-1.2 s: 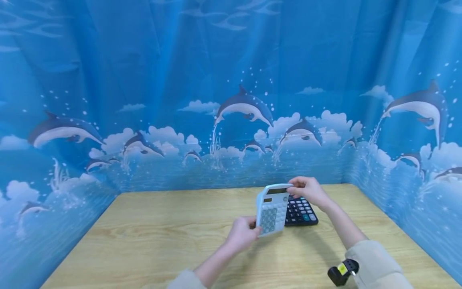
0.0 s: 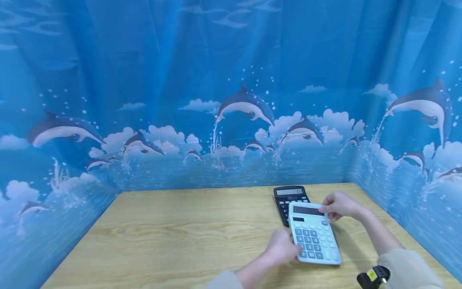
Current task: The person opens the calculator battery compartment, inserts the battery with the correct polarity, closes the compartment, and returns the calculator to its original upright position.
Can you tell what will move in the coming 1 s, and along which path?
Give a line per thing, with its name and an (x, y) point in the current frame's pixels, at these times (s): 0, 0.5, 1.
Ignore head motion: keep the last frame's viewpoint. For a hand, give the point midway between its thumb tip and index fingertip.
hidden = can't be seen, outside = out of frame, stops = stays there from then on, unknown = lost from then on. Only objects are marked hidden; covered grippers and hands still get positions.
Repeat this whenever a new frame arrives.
light blue calculator: (314, 233) (327, 245) (334, 255)
left hand: (301, 247) (316, 262) (324, 268)
right hand: (320, 212) (332, 223) (338, 230)

